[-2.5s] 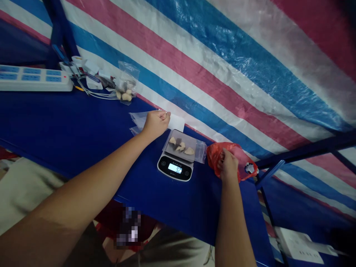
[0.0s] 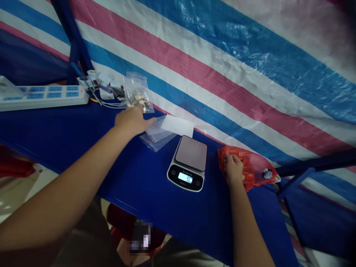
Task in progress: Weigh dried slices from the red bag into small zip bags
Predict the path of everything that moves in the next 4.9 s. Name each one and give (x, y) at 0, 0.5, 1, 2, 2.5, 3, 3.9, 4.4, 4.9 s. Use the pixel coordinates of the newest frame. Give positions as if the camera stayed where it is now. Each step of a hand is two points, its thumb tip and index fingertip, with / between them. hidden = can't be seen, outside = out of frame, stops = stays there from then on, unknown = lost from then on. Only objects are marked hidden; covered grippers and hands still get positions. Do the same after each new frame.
small clear zip bag: hidden (176, 107) (210, 146) (210, 164) (210, 156) (207, 175) (175, 153) stops
left hand: (158, 120)/(145, 113) (170, 114)/(173, 107) (207, 155)/(210, 155) (207, 179)/(227, 151) (202, 169)/(215, 146) (209, 192)/(228, 159) (209, 171)/(215, 153) (210, 170)/(217, 152) (209, 167)/(214, 147)
right hand: (226, 153)/(227, 161) (230, 151)/(228, 160) (208, 154)/(208, 159) (209, 166)/(212, 175) (215, 163)/(218, 169) (210, 171)/(209, 175) (218, 161)/(218, 155) (204, 160)/(210, 158) (231, 164)/(233, 157)

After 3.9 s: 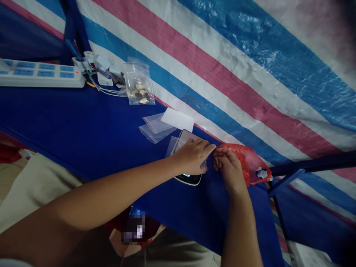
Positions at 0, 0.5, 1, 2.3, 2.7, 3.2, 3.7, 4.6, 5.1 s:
red plastic bag: (246, 162) (246, 162) (241, 158) (238, 157) (237, 158) (237, 157) (236, 156) (241, 159) (241, 159)
left hand: (207, 166)/(214, 149) (208, 165)/(217, 147) (208, 162)/(214, 142) (207, 161)/(213, 143) (207, 161)/(212, 144) (207, 161)/(213, 145) (207, 161)/(213, 146) (207, 159)/(219, 140) (205, 161)/(221, 145)
right hand: (217, 157)/(217, 151) (204, 154)/(209, 153) (228, 161)/(230, 155) (240, 153)/(236, 155) (220, 155)/(223, 154) (225, 154)/(230, 152) (238, 153)/(239, 153) (208, 156)/(218, 151) (203, 154)/(201, 154)

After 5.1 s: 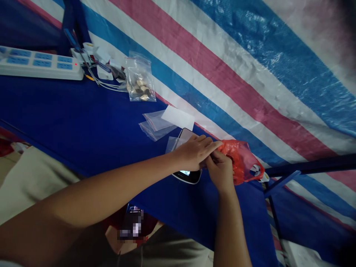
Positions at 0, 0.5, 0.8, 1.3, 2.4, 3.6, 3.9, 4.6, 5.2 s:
small clear zip bag: (175, 144) (174, 143) (205, 146) (194, 151) (198, 147) stops
handful of dried slices: (210, 149) (207, 147) (206, 146) (194, 153) (194, 147) stops
pale dried slice: hidden hidden hidden hidden hidden hidden hidden (243, 157) (211, 152)
left hand: (205, 160)/(222, 145) (206, 163)/(226, 147) (213, 152)/(224, 130) (194, 125)/(195, 120) (182, 115)/(177, 120) (183, 123)/(178, 126) (182, 125)/(178, 127) (181, 118)/(176, 121) (187, 118)/(177, 125)
right hand: (204, 153)/(201, 153) (200, 161)/(200, 153) (210, 150)/(211, 143) (215, 147)/(209, 151) (242, 165)/(238, 168) (228, 164)/(225, 160) (223, 162)/(220, 160) (249, 157)/(251, 155) (218, 148)/(216, 150)

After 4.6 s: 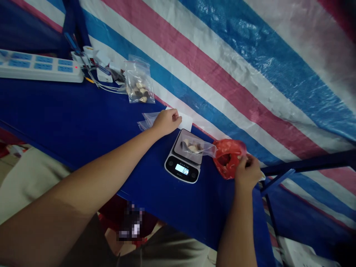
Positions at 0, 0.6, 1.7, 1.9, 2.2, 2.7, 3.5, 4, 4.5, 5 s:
pale dried slice: (240, 157) (210, 152) (204, 150) (204, 150) (204, 150) hidden hidden hidden hidden hidden
dark dried slice: hidden hidden (215, 156) (218, 154) (216, 154) (209, 152) hidden hidden hidden hidden
left hand: (180, 119)/(176, 122) (186, 120)/(176, 126) (184, 123)/(176, 127) (181, 122)/(174, 126) (171, 127)/(165, 127) (173, 127)/(167, 128) (178, 112)/(171, 116) (287, 169)/(264, 167) (237, 164)/(241, 150) (215, 192)/(236, 168)
right hand: (246, 157)/(248, 155) (216, 149)/(214, 151) (215, 156)/(219, 156) (218, 154)/(223, 156) (215, 153)/(218, 154) (209, 149)/(211, 155) (224, 150)/(233, 163) (210, 165)/(205, 160) (230, 156)/(225, 156) (232, 159)/(231, 179)

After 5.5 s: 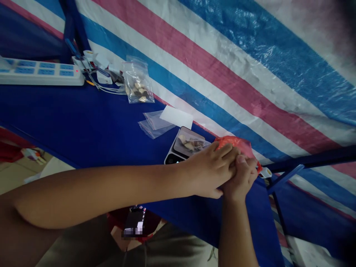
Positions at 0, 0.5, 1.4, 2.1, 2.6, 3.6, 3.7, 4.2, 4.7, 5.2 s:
red plastic bag: (238, 147) (238, 147) (238, 147) (232, 152) (232, 152) (228, 148) stops
pale dried slice: hidden hidden hidden hidden hidden (245, 154) (230, 151) hidden hidden hidden
left hand: (223, 186)/(239, 163) (214, 137)/(200, 143) (173, 113)/(174, 113) (172, 120)/(173, 120) stops
right hand: (238, 157)/(236, 172) (238, 148)/(244, 168) (223, 143)/(221, 147) (226, 163)/(228, 158) (226, 162)/(230, 158) (246, 157)/(248, 156) (235, 154)/(239, 152) (210, 149)/(211, 149) (218, 146)/(218, 151) (218, 145)/(218, 152)

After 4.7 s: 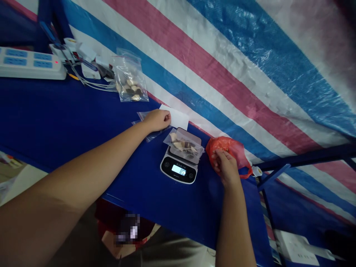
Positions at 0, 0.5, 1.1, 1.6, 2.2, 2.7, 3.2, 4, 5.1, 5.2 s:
small clear zip bag: (185, 145) (185, 145) (185, 145) (197, 138) (202, 155) (200, 162) (217, 164) (194, 145) stops
left hand: (168, 122)/(169, 122) (168, 122)/(169, 122) (168, 122)/(169, 121) (168, 122)/(168, 122) (167, 122)/(167, 123) (167, 122)/(168, 122) (169, 116)/(169, 117) (168, 119)/(169, 120) (176, 106)/(162, 113) (179, 108)/(164, 114)
right hand: (215, 148)/(215, 153) (215, 148)/(214, 154) (215, 147)/(212, 151) (214, 138)/(209, 133) (218, 144)/(208, 145) (221, 143)/(212, 145) (228, 142)/(215, 142) (215, 131)/(210, 131) (224, 149)/(226, 164) (223, 149)/(224, 163)

